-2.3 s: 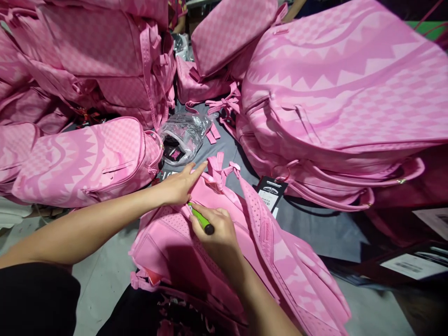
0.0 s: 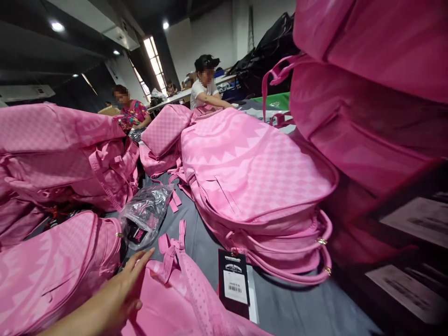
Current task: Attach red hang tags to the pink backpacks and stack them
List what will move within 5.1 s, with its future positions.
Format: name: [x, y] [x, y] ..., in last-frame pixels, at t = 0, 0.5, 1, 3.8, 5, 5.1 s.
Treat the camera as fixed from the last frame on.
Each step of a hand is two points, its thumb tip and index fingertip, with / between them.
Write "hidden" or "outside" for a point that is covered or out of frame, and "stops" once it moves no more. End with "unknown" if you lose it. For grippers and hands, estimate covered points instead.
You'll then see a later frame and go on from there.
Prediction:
pink shark-print backpack: [178, 303] outside outside hidden outside outside
left hand: [129, 302]/[151, 250] [150, 308]/[161, 249] outside/[155, 269] unknown

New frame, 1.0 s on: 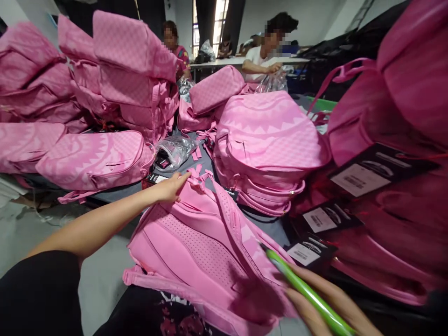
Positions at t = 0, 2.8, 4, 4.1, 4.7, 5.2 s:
pink shark-print backpack: [206, 257] [229, 298] [198, 247] [198, 246] [187, 238] [182, 239]
green pen-shaped tool: [308, 294] [230, 252] [234, 225] [245, 220] [198, 214] [184, 218]
small black card with pink logo: hidden hidden [210, 210] [220, 205] [184, 210] hidden
right hand: [273, 279]/[273, 259] [225, 247]/[222, 230] [216, 213]/[218, 211] [223, 207]/[224, 207] [197, 213]/[191, 212] [186, 216]/[186, 220]

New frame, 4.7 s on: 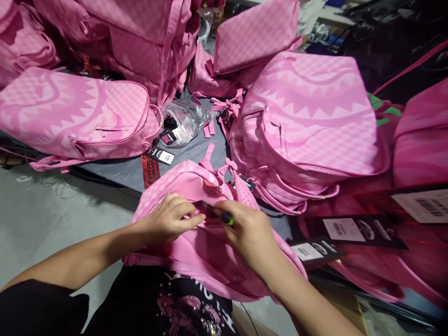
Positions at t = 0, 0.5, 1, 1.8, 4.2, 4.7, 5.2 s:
pink shark-print backpack: [206, 243] [198, 241] [180, 241] [174, 237] [53, 81] stops
pink shark-print backpack: [311, 119] [311, 119] [311, 119] [311, 119] [308, 117] [308, 139] [187, 211]
green pen-shaped tool: [225, 217] [199, 213] [182, 193] [185, 193] hidden hidden [267, 299]
left hand: [192, 222]/[200, 221] [174, 206]/[165, 182] stops
right hand: [223, 216]/[215, 214] [203, 212]/[200, 215] [178, 199]/[172, 199] [178, 195]/[175, 194] [284, 147]/[276, 146] unknown

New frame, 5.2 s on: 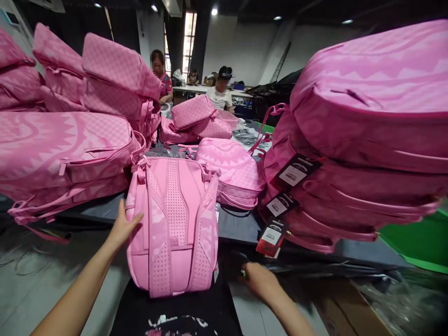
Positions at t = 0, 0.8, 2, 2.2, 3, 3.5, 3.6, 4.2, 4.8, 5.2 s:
pink shark-print backpack: [174, 224] [190, 228] [195, 219] [193, 216] [186, 208] [195, 208] [199, 206] [190, 197] [173, 202] [168, 201]
green pen-shaped tool: [244, 272] [222, 218] [220, 217] [217, 215] [216, 214] [218, 216] [220, 213] [187, 177] [183, 179] [181, 179]
left hand: [143, 210]/[125, 200] [140, 229]/[135, 224] [208, 204]/[198, 199] [198, 192]/[189, 188] [194, 186]/[185, 181] [189, 188]/[186, 182] [187, 187]/[187, 182] [187, 188]/[188, 183] [170, 163]/[165, 166] [169, 164]/[165, 166]
right hand: [230, 260]/[238, 268] [216, 214]/[219, 208] [215, 211]/[213, 206] [214, 209]/[211, 206] [212, 210]/[210, 207] [213, 212]/[212, 209] [213, 211]/[213, 206] [190, 179]/[189, 180] [184, 179]/[184, 182] [184, 180]/[184, 181]

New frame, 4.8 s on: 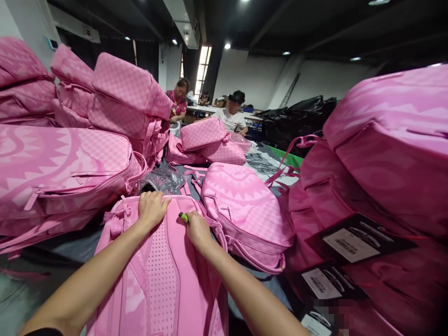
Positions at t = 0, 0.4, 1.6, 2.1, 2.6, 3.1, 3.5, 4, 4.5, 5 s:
pink shark-print backpack: [165, 271] [160, 270] [162, 281] [158, 290] [160, 287] [160, 283] [156, 285] [157, 278] [156, 278] [159, 284]
green pen-shaped tool: [183, 217] [182, 218] [176, 202] [226, 263] [227, 267] [223, 257] [218, 251] [216, 249] stops
left hand: [169, 196]/[163, 198] [168, 198]/[163, 199] [170, 197]/[165, 195] [196, 255]/[192, 240] [195, 253]/[188, 254] [195, 250]/[189, 254] [195, 250]/[189, 253] [194, 250]/[189, 253] [194, 250]/[189, 252] [192, 254]/[188, 252]
right hand: [186, 219]/[185, 221] [186, 220]/[185, 221] [181, 196]/[181, 198] [214, 251]/[216, 243] [212, 256]/[210, 262] [206, 249]/[206, 255] [205, 247]/[204, 254] [202, 245]/[202, 251] stops

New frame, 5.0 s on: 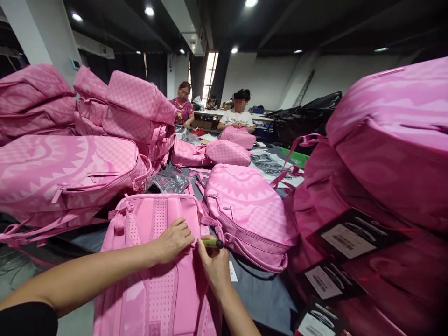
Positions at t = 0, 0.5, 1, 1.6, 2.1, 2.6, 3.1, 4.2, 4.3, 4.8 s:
pink shark-print backpack: [160, 271] [168, 300] outside [191, 334] outside [187, 326] [187, 321] [176, 299] [174, 294] [184, 285]
green pen-shaped tool: [210, 243] [238, 307] [230, 312] [188, 301] [186, 309] [193, 286] [195, 280] [186, 256] [187, 262] [183, 258]
left hand: [191, 246]/[187, 245] [188, 248]/[180, 243] [180, 271]/[173, 263] [178, 246]/[189, 212] [170, 260]/[186, 215] [172, 247]/[185, 214] [178, 255]/[196, 221] [177, 238]/[191, 216] [176, 239]/[191, 216] [176, 242]/[191, 214]
right hand: [200, 238]/[200, 245] [225, 282]/[221, 260] [225, 288]/[211, 275] [185, 282]/[176, 275] [181, 296]/[172, 287] [178, 281]/[180, 264] [186, 274]/[183, 265] [178, 258]/[177, 258] stops

